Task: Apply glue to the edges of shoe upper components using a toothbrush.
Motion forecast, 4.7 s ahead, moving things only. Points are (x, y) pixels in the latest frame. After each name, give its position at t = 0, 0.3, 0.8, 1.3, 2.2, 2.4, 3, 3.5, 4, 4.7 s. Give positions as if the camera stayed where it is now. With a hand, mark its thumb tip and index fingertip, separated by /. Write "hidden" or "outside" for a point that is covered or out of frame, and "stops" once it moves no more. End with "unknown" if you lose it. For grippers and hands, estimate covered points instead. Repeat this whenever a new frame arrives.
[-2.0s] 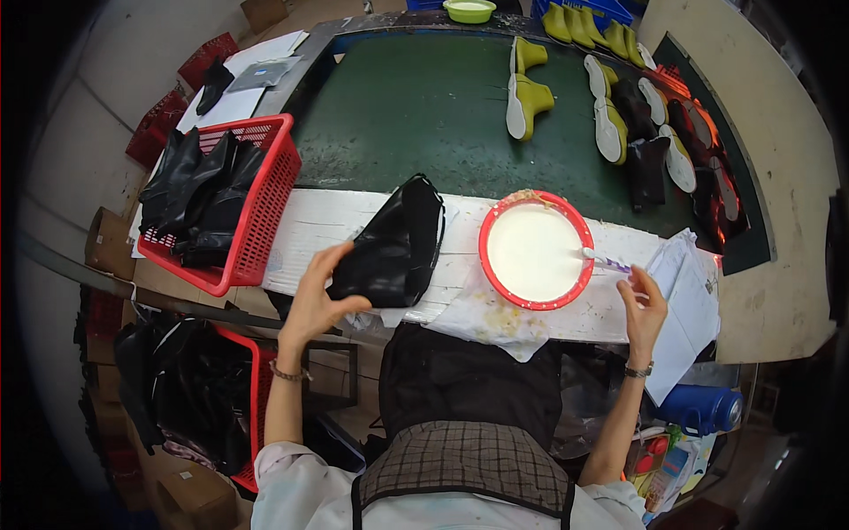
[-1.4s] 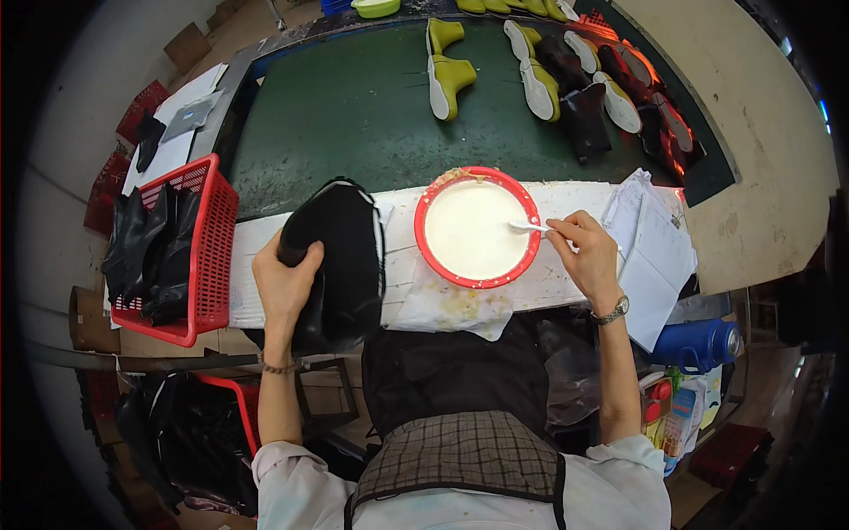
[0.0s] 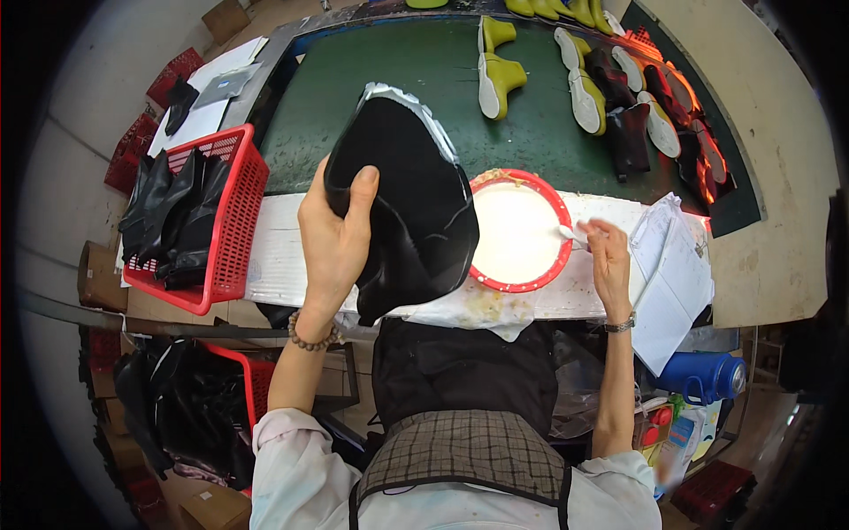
white and purple toothbrush: (580, 238) (587, 248) (587, 248) (570, 238) (563, 221) (556, 213) (525, 270) (566, 234) (556, 241) (532, 229)
black leather shoe upper: (405, 205) (424, 198) (445, 200) (394, 200) (475, 213) (466, 203) (444, 142) (403, 241) (410, 262) (493, 302)
left hand: (371, 171)/(365, 159) (401, 156)/(378, 132) (424, 283)/(374, 208) (377, 265)/(332, 217) (423, 274)/(408, 219) (421, 269)/(392, 211) (420, 208)/(377, 165) (339, 268)/(341, 252) (359, 263)/(361, 241) (418, 339)/(429, 321)
right hand: (581, 244)/(580, 233) (448, 280)/(458, 212) (405, 275)/(420, 273) (584, 259)/(582, 246) (575, 240)/(574, 220) (571, 232)/(571, 212) (543, 288)/(540, 267) (581, 248)/(582, 237) (572, 248)/(571, 233) (550, 231)/(546, 216)

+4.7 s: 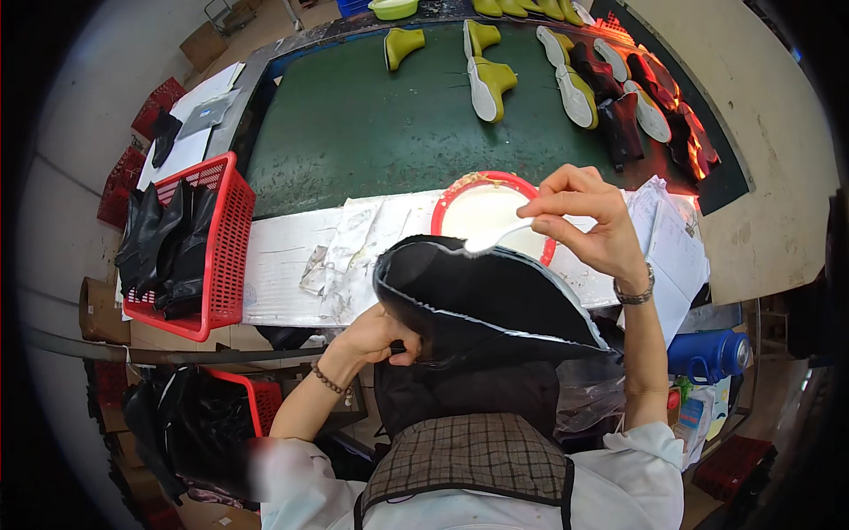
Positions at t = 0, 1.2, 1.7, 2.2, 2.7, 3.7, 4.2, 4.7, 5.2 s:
white and purple toothbrush: (515, 228) (593, 186) (585, 191) (594, 185) (598, 185) (554, 240) (499, 239) (507, 237) (462, 199)
black leather shoe upper: (484, 305) (481, 66) (523, 53) (531, 55) stops
black leather shoe upper: hidden hidden hidden hidden (171, 172) (353, 253) (408, 320) (397, 287) (381, 222)
left hand: (414, 347)/(424, 329) (457, 100)/(459, 89) (518, 84)/(508, 58) (223, 160)/(211, 135) (140, 221)/(137, 205) (370, 250)/(356, 191) (431, 292)/(430, 279) (409, 233)/(408, 230) (354, 171)/(357, 147)
right hand: (534, 228)/(529, 214) (585, 208)/(580, 200) (584, 214)/(580, 207) (590, 203)/(586, 196) (597, 199)/(587, 194) (570, 259)/(570, 246) (519, 245)/(518, 227) (516, 246)/(518, 230) (437, 252)/(448, 214)

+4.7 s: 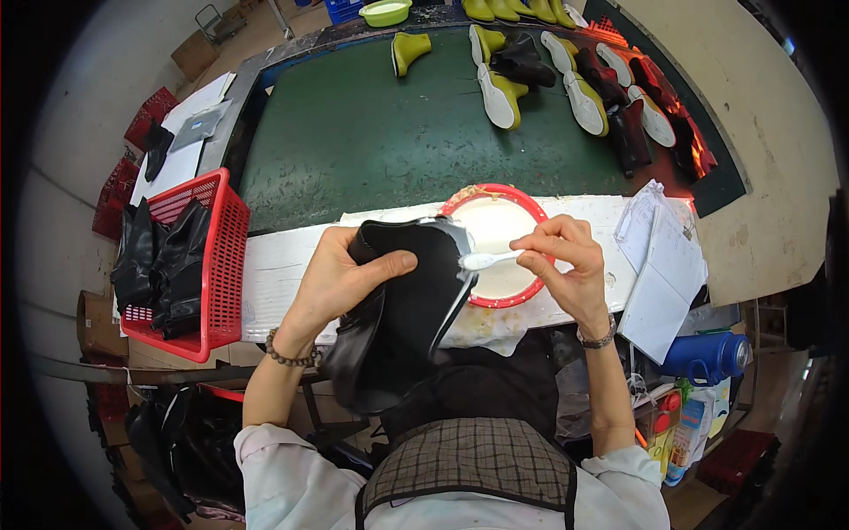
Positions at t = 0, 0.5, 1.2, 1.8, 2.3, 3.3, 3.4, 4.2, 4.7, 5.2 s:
white and purple toothbrush: (508, 256) (465, 217) (439, 266) (536, 243) (559, 193) (513, 303) (513, 300) (528, 250) (522, 245) (519, 249)
black leather shoe upper: (398, 307) (379, 238) (408, 193) (446, 219) (478, 260) (424, 176) (422, 176) (410, 285) (429, 308) (463, 329)
left hand: (409, 253)/(407, 249) (350, 188)/(352, 162) (423, 271)/(354, 191) (401, 310)/(401, 232) (432, 347)/(426, 278) (415, 250)/(365, 203) (410, 252)/(363, 203) (348, 334)/(351, 307) (367, 343)/(375, 314) (397, 357)/(422, 331)
right hand: (517, 262)/(519, 245) (437, 271)/(447, 231) (420, 292)/(419, 260) (556, 253)/(554, 240) (573, 206)/(574, 188) (531, 311)/(532, 292) (531, 309)/(532, 292) (545, 257)/(546, 240) (534, 246)/(532, 232) (535, 250)/(532, 234)

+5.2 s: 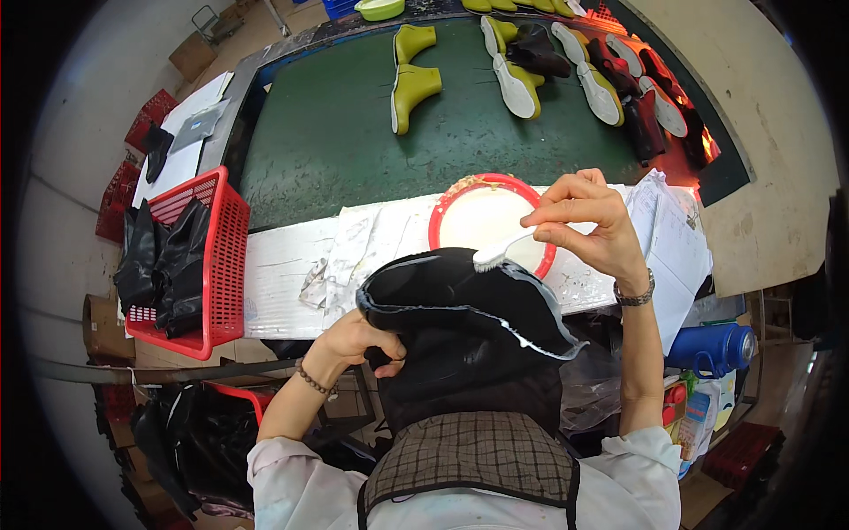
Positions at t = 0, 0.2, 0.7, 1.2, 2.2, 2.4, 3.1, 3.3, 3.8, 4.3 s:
white and purple toothbrush: (517, 240) (491, 253) (538, 240) (629, 163) (627, 202) (621, 193) (596, 161) (506, 155) (458, 231) (549, 228)
black leather shoe upper: (464, 322) (484, 344) (456, 311) (463, 202) (577, 133) stops
black leather shoe upper: hidden hidden hidden hidden hidden hidden (255, 214) (387, 314) (430, 361) (424, 326)
left hand: (397, 351)/(422, 324) (414, 369)/(434, 355) (383, 356)/(421, 311) (415, 239)/(439, 227) (534, 135)/(523, 113) (280, 162)/(268, 127) (209, 220)/(218, 239) (325, 270)/(350, 293) (422, 365)/(433, 307) (422, 300)/(423, 301)
right hand: (534, 241)/(530, 224) (512, 250)/(507, 231) (544, 244)/(544, 222) (629, 178)/(610, 174) (619, 207)/(611, 203) (617, 202)/(605, 201) (569, 185)/(569, 178) (475, 217)/(463, 167) (441, 277)/(459, 282) (556, 242)/(561, 234)

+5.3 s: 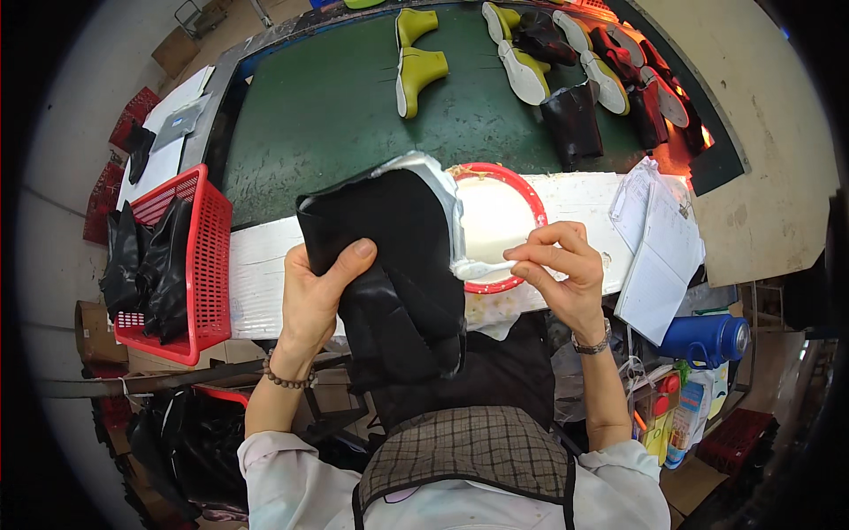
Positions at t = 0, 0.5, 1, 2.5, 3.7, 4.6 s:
white and purple toothbrush: (501, 266) (538, 241) (547, 240) (495, 268) (529, 226) (514, 235)
black leather shoe upper: (391, 265) (353, 247) (357, 240) (399, 180) (394, 269) (398, 326)
left hand: (367, 244)/(370, 235) (370, 304)/(320, 218) (327, 306)/(335, 243) (363, 251)/(304, 219) (314, 287)/(302, 250) (283, 277)/(309, 261)
right hand: (517, 265)/(516, 250) (549, 244)/(553, 240) (561, 247)/(564, 243) (512, 274)/(517, 254) (551, 231)/(553, 219) (531, 239)/(531, 221)

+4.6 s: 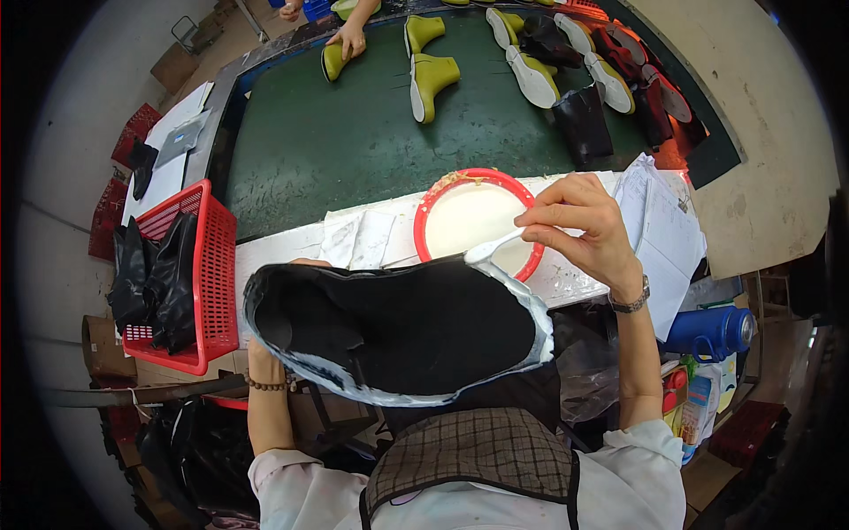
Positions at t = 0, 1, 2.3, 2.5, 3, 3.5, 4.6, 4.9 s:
white and purple toothbrush: (509, 237) (453, 238) (593, 182) (599, 180) (601, 176) (588, 174) (590, 174) (566, 131)
black leather shoe upper: (398, 331) (475, 352) (451, 43) (467, 41) stops
black leather shoe upper: hidden hidden (185, 285) (185, 285) (185, 285) (185, 285) (156, 257) (252, 224)
left hand: (286, 287)/(311, 270) (396, 334)/(415, 307) (464, 82)/(446, 50) (306, 99)/(299, 68) (161, 286)/(147, 282) (152, 260)/(143, 265) (157, 272)/(139, 255) (241, 243)/(251, 225)
right hand: (526, 240)/(525, 223) (477, 234)/(472, 215) (594, 200)/(590, 195) (596, 196)/(593, 191) (598, 190)/(597, 185) (590, 190)/(586, 186) (587, 190)/(582, 184) (554, 161)/(552, 142)

